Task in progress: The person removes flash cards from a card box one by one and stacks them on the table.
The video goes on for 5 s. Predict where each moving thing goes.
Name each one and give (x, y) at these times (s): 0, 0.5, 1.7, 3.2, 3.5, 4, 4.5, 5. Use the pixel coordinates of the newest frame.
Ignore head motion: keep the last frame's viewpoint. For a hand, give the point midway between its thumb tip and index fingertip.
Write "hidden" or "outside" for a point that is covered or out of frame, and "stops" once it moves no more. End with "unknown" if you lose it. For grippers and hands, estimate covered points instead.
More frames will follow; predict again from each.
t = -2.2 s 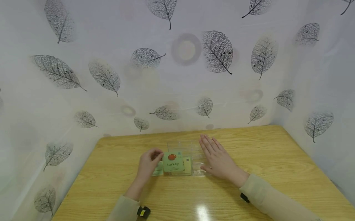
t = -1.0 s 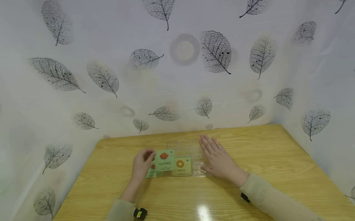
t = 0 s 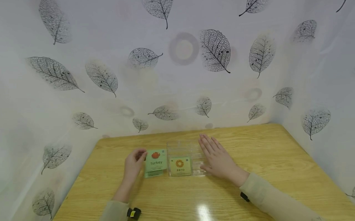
green turkey flash card: (156, 160) (153, 160) (153, 164) (152, 165) (154, 168) stops
left hand: (146, 153) (143, 153) (142, 158) (142, 159) (142, 159) (142, 157) stops

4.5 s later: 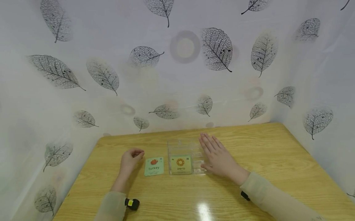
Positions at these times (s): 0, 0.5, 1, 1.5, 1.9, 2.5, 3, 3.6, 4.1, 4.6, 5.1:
left hand: (142, 153) (142, 153) (144, 152) (146, 153) (147, 153) (152, 154) (156, 156) (160, 157) (163, 158) (167, 159) (169, 159)

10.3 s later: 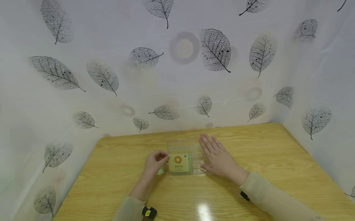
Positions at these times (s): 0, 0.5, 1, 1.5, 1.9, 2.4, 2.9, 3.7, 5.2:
yellow zero flash card: (179, 163) (178, 163) (179, 162) (178, 162) (178, 160) (177, 159) (175, 159) (172, 160) (163, 162)
left hand: (168, 157) (168, 157) (169, 157) (168, 156) (167, 155) (166, 154) (165, 153) (162, 154) (152, 155)

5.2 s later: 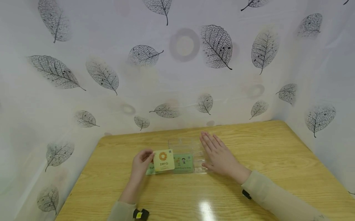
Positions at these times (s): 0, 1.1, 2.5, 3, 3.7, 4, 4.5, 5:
yellow zero flash card: (164, 160) (155, 162) (152, 163) (153, 164) (153, 163) (154, 164) (156, 168) (156, 168)
left hand: (153, 153) (144, 156) stops

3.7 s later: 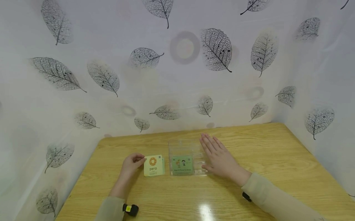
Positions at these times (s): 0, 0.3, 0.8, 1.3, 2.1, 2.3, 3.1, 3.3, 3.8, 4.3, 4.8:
left hand: (144, 159) (145, 159) (144, 158) (143, 157) (144, 157) (144, 156) (147, 156) (148, 156) (152, 157) (154, 157) (158, 157)

